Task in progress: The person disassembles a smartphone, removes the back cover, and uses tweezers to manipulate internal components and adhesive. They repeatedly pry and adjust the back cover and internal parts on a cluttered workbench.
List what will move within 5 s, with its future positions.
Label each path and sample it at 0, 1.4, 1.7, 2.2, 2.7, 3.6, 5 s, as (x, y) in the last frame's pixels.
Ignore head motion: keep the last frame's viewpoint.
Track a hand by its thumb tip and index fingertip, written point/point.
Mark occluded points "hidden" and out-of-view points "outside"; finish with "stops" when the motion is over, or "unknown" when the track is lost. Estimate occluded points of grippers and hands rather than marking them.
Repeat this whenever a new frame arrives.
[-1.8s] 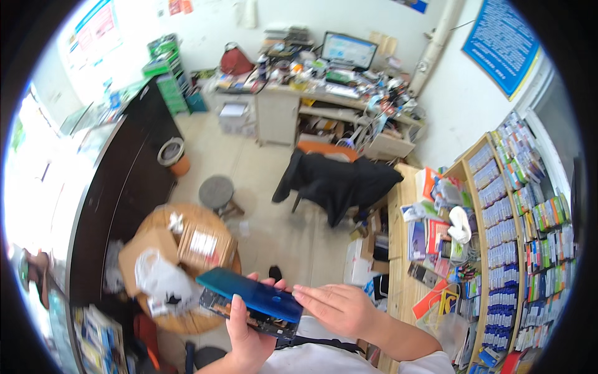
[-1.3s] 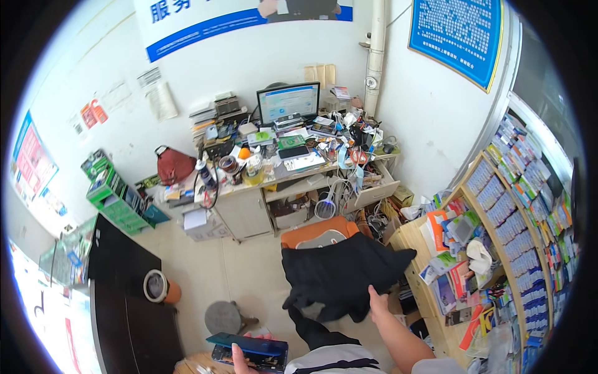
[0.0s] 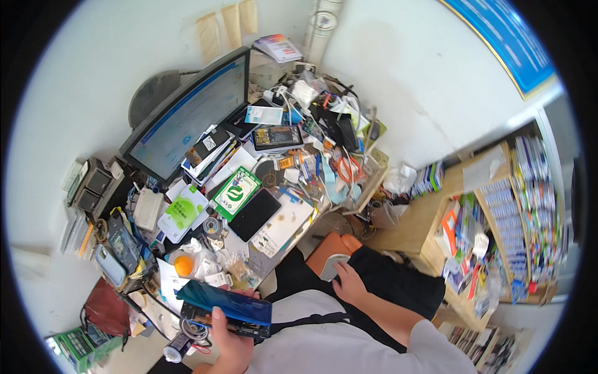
opened smartphone body: (227, 323) (291, 260) (295, 255) (294, 255) (292, 256) (281, 255) (279, 248)
blue phone back cover with black inner side: (225, 301) (284, 249) (287, 242) (285, 242) (283, 243) (272, 243) (276, 241)
left hand: (211, 307)/(227, 287) (269, 261)/(278, 239) (276, 252)/(281, 235) (276, 254)/(276, 236) (276, 254)/(273, 237) (260, 256)/(262, 241) (261, 258)/(265, 236)
right hand: (334, 280)/(334, 264) (311, 230)/(299, 229) (311, 225)/(301, 223) (299, 231)/(288, 225) (298, 226)/(289, 220) (312, 213)/(304, 208) (304, 226)/(295, 224)

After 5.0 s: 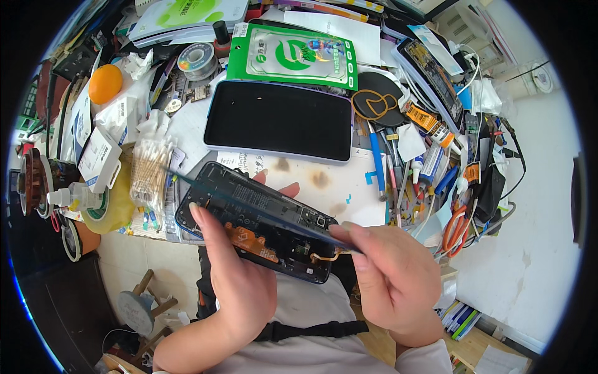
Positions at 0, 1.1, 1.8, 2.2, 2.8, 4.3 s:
opened smartphone body: (254, 227) (274, 197) (274, 197) (274, 197) (276, 203) (272, 214)
blue phone back cover with black inner side: (262, 213) (277, 217) (280, 236) (274, 259) (279, 260) (276, 274)
left hand: (194, 206)/(257, 176) (250, 263)/(246, 185) (245, 243)/(266, 224) (244, 256)/(264, 247) (252, 266)/(275, 237) (250, 267)/(271, 253)
right hand: (356, 253)/(348, 228) (323, 262)/(308, 263) (355, 283)/(346, 280) (378, 240)/(381, 214) (355, 240)/(346, 210) (349, 242)/(345, 217)

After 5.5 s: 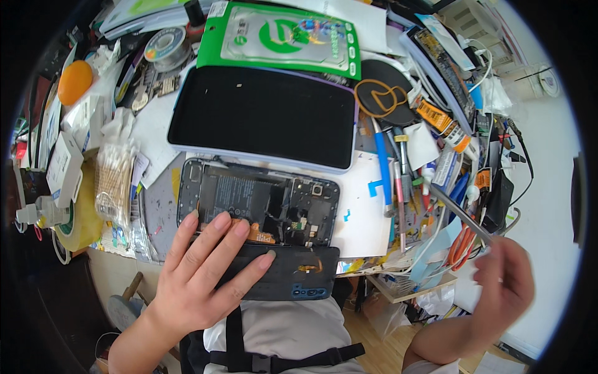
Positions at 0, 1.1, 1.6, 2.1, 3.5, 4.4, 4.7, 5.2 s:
metal tweezers: (465, 219) (338, 313) (336, 310) (337, 309) (338, 308) (322, 312) (321, 307) (332, 313)
left hand: (234, 277)/(266, 259) (250, 295)/(261, 262) stops
right hand: (490, 255)/(493, 252) (336, 329)/(338, 317) (336, 322)/(337, 312) (337, 319)/(336, 313) (332, 323)/(335, 306) (323, 314)/(318, 315) (320, 311)/(315, 311) (329, 331)/(331, 312)

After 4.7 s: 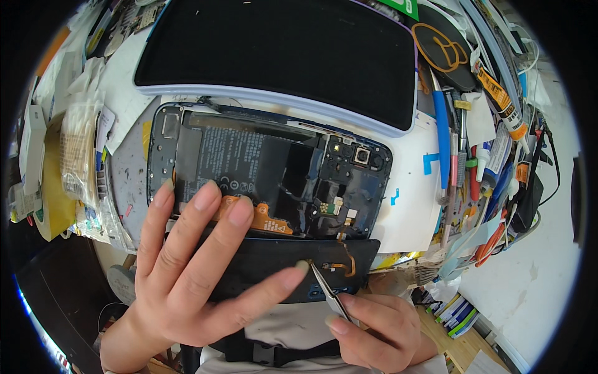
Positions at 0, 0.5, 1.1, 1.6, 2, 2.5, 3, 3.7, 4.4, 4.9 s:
blue phone back cover with black inner side: (272, 271) (272, 274) (285, 271) (295, 267) (294, 267) (294, 267) (293, 267) (293, 268) (262, 303) (221, 34)
metal tweezers: (340, 309) (355, 320) (355, 313) (352, 306) (351, 305) (371, 314) (382, 310) (393, 305) (436, 289) (426, 300)
left hand: (253, 280)/(286, 261) (250, 276)/(290, 262) (258, 292)/(294, 255) (263, 297)/(302, 250) unknown
right hand: (338, 311)/(334, 317) (348, 339)/(356, 321) (345, 324)/(356, 308) (345, 310)/(343, 308) (331, 312)/(340, 308) (350, 329)/(367, 310) (364, 315)/(381, 291) (384, 316)/(389, 289) (457, 280)/(436, 284) (439, 288)/(425, 293)

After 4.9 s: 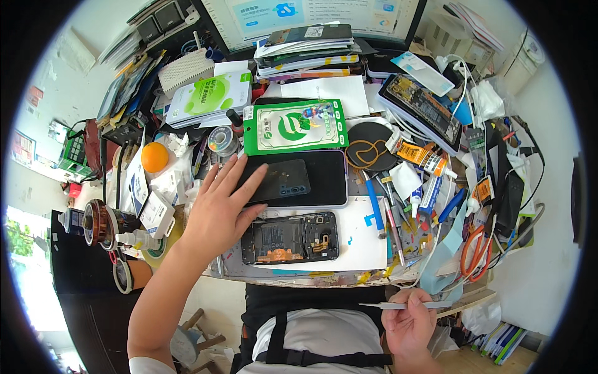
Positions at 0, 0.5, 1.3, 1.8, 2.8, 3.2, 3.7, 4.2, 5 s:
opened smartphone body: (290, 238) (289, 239) (291, 267) (280, 271) (298, 314) (299, 310) (280, 301) (300, 316) (281, 302)
metal tweezers: (406, 306) (390, 311) (388, 273) (383, 297) (320, 309) (377, 325) (464, 296) (345, 310) (454, 289)
left hand: (254, 207)/(265, 169) (271, 277)/(253, 228) (265, 304)/(226, 227) (254, 293)/(273, 241) (308, 330)/(315, 308) (309, 325)/(326, 302) (285, 311)/(300, 287) (307, 331)/(321, 310) (282, 307)/(301, 285)
right hand: (415, 296)/(404, 301) (383, 302)/(360, 304) (368, 272)/(348, 265) (341, 302)/(330, 285) (317, 297)/(326, 291) (346, 305)/(357, 298) (431, 287)/(432, 277) (334, 312)/(326, 301) (420, 295)/(425, 290)

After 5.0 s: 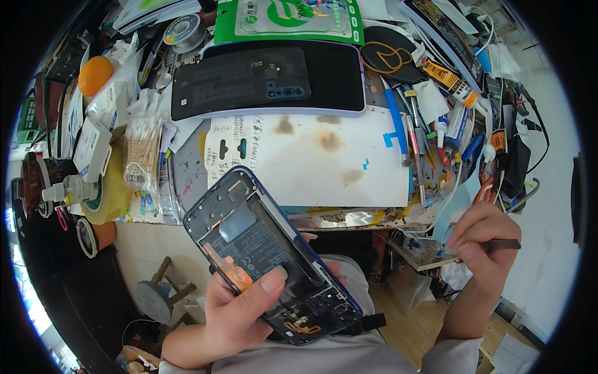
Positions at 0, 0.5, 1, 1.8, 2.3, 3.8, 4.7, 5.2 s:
opened smartphone body: (269, 259) (256, 269) (256, 272) (244, 298) (247, 305) (247, 311) stops
metal tweezers: (493, 245) (477, 239) (424, 285) (488, 312) (410, 332) (400, 339) (393, 343) (392, 365)
left hand: (277, 273)/(295, 230) (257, 290)/(279, 228) (242, 298)/(251, 223) (216, 306)/(226, 251) (219, 316)/(230, 256) (218, 312)/(239, 232) (216, 276)/(238, 227) (214, 304)/(230, 245)
right hand: (452, 248)/(457, 242) (447, 239)/(450, 218) (384, 294)/(361, 272) (553, 299)/(492, 318) (386, 344)/(439, 330) (362, 344)/(383, 341) (358, 346)/(391, 337) outside/(453, 328)

